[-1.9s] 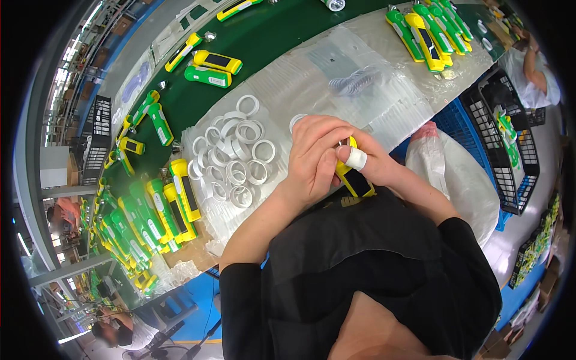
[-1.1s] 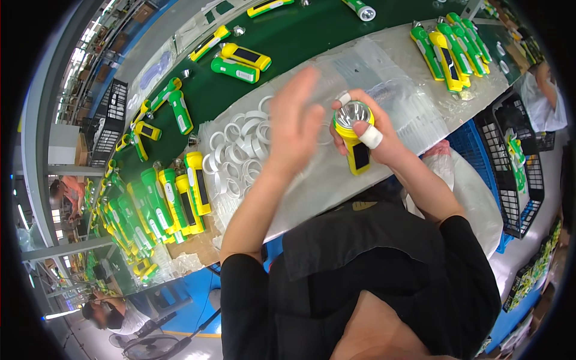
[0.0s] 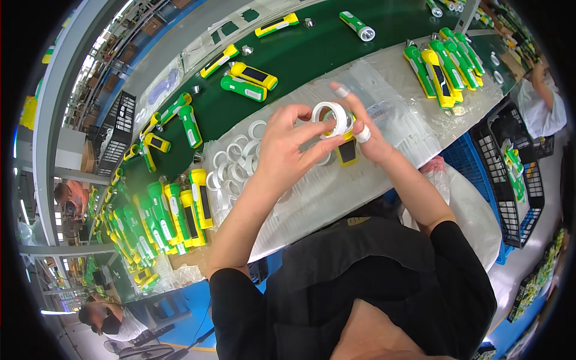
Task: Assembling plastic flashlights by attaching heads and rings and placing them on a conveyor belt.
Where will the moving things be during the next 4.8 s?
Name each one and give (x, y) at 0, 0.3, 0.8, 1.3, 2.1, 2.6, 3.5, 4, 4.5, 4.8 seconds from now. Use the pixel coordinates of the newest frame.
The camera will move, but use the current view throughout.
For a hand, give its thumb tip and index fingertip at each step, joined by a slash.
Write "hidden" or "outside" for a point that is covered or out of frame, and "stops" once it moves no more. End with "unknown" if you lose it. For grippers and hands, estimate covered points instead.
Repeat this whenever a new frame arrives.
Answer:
green and yellow flashlight: (345, 142) (346, 145) (349, 145) (347, 148) (342, 150) (340, 154) (331, 204) (297, 63) (305, 51) (305, 51)
green and yellow flashlight: (244, 88) (244, 88) (244, 88) (244, 88) (244, 88) (244, 88) (244, 88) (244, 88) (269, 73) (295, 123)
white plastic ring: (328, 119) (345, 118) (356, 119) (355, 115) (347, 116) (347, 119) (335, 202) (323, 116) (312, 62) (312, 62)
left hand: (333, 142)/(328, 124) (346, 144)/(342, 123) (359, 143)/(351, 123) (357, 138)/(350, 120) (352, 138)/(340, 121) (349, 140)/(336, 124) (339, 205)/(326, 195) (314, 96)/(319, 83) (229, 70)/(215, 57) (274, 102)/(288, 113)
right hand: (333, 126)/(327, 95) (365, 131)/(357, 95) (377, 124)/(356, 112) (368, 127)/(373, 107) (351, 122)/(363, 100) (338, 132)/(354, 107) (330, 186)/(307, 169) (264, 56)/(264, 48) (252, 80)/(246, 62) (286, 147)/(282, 112)

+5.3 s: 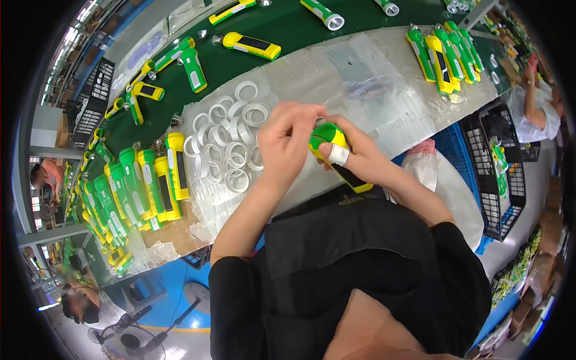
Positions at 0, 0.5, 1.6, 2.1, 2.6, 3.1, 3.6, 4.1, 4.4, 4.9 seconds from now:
green and yellow flashlight: (340, 157) (357, 152) (362, 158) (353, 169) (339, 178) (332, 133) (323, 120) (326, 124) (333, 124) (330, 127)
white plastic ring: (312, 117) (312, 117) (312, 117) (312, 117) (312, 117) (285, 98) (304, 91) (325, 96) (345, 95) (345, 94)
left hand: (316, 112)/(322, 112) (335, 116)/(324, 83) (319, 129)/(320, 108) (339, 149)/(350, 125) (326, 155)/(341, 137) (295, 98)/(287, 78) (306, 112)/(301, 94) (325, 130)/(326, 97) (343, 124)/(344, 97) (344, 124)/(339, 98)
right hand: (319, 151)/(318, 128) (358, 121)/(343, 112) (366, 133)/(345, 122) (348, 145)/(332, 135) (333, 152)/(317, 143) (322, 133)/(319, 102) (311, 110)/(308, 86) (339, 119)/(335, 73) (359, 114)/(345, 85) (362, 101)/(342, 85)

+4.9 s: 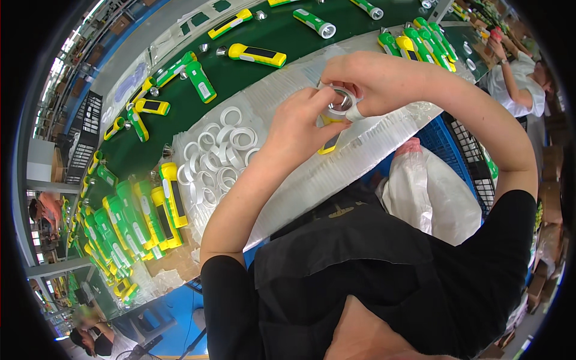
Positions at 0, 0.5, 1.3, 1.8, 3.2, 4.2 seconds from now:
green and yellow flashlight: (331, 130) (329, 131) (315, 150) (233, 59) stops
green and yellow flashlight: (257, 55) (257, 55) (257, 55) (261, 52) outside (209, 105)
green and yellow flashlight: (230, 24) (230, 24) (230, 24) (230, 24) outside (144, 89)
green and yellow flashlight: (176, 69) (176, 69) (176, 69) (176, 69) (183, 55) (110, 253)
green and yellow flashlight: (142, 90) (142, 90) (142, 90) (142, 90) (143, 87) (108, 269)
white plastic ring: (339, 100) (337, 96) (305, 120) (240, 64) (248, 73) (248, 73)
left hand: (344, 125)/(338, 103) (344, 119)/(335, 98) (331, 134)/(304, 123) (257, 75)/(248, 53) (187, 66)/(174, 61) (107, 254)/(103, 255)
right hand: (358, 102)/(339, 90) (335, 108)/(346, 80) (312, 176)/(301, 157) (264, 57)/(266, 35) outside (214, 120)/(184, 106)

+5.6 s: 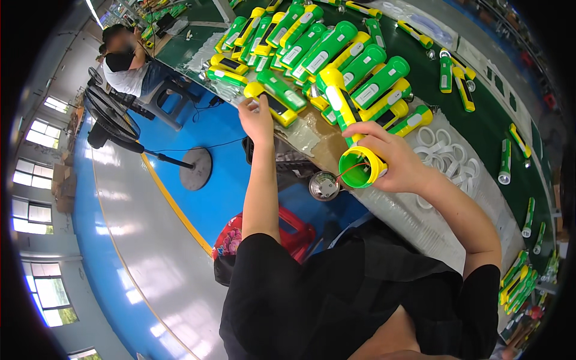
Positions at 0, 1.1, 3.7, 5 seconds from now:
green and yellow flashlight: (362, 166) (364, 145) hidden hidden
green and yellow flashlight: (519, 141) (519, 141) (519, 141) (520, 160)
green and yellow flashlight: (464, 90) (464, 90) (464, 90) (438, 73)
left hand: (264, 96)/(249, 99) (234, 53)/(226, 64) (208, 39)/(205, 41) (451, 101)/(445, 75)
right hand: (358, 174)/(359, 153) (347, 154)/(356, 130) (492, 138)/(496, 135) (521, 170)/(527, 163)

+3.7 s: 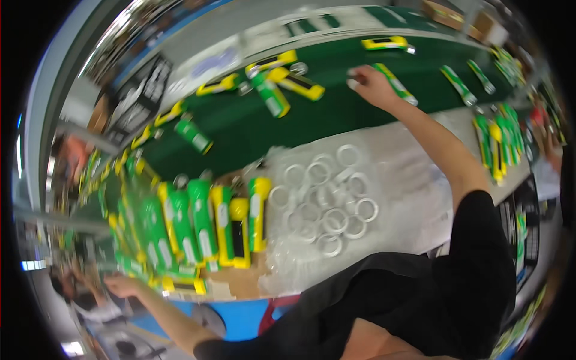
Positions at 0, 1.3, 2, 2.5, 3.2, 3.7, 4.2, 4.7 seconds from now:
green and yellow flashlight: (385, 43) (400, 47) (422, 110) (434, 156) (436, 243) (463, 255) (483, 235) (485, 233)
green and yellow flashlight: (270, 94) (266, 84) (135, 273) (160, 259) hidden hidden hidden hidden
green and yellow flashlight: (297, 84) (253, 94) (151, 291) (169, 277) (174, 289) stops
left hand: (108, 269)/(108, 271) (288, 101)/(260, 85) (154, 274)/(131, 281) (162, 280)/(154, 285) (386, 213)/(387, 183) (453, 246)/(451, 225) (464, 181)/(465, 165) (421, 191)/(423, 159)
right hand: (355, 82)/(356, 73) (409, 52)/(407, 41) (423, 105)/(392, 83) (437, 144)/(409, 126) (414, 250)/(408, 224) (425, 243)/(414, 220) (472, 219)/(457, 203) (483, 216)/(466, 203)

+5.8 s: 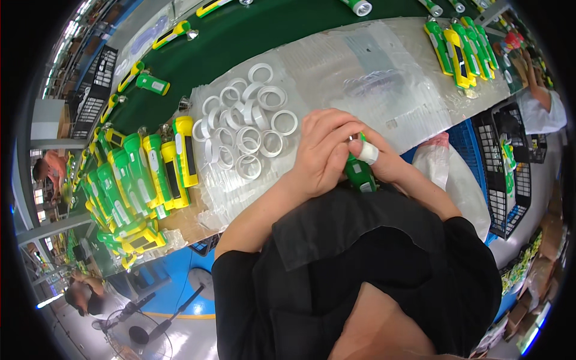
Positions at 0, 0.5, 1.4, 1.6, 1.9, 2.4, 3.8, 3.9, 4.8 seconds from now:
green and yellow flashlight: (359, 167) (351, 113) (347, 119) (353, 117) (359, 117) (354, 113) (352, 109) (352, 111) (357, 108)
white plastic ring: (284, 122) (286, 121) (344, 90) (365, 86) (371, 86) (365, 80) (361, 74) (364, 78) (371, 77)
left hand: (348, 147)/(360, 124) (298, 135)/(289, 128) (346, 122)/(345, 91) (367, 116)/(364, 88) (374, 111)/(371, 87) (370, 105)/(367, 79) (372, 100)/(363, 76) (372, 103)/(364, 78) (373, 107)/(357, 49)
right hand: (350, 145)/(334, 134) (356, 100)/(334, 76) (357, 107)/(353, 67) (384, 100)/(365, 70) (397, 93)/(376, 77) (366, 92)/(379, 67) (362, 83)/(379, 57) (362, 90)/(376, 58) (370, 92)/(373, 64)

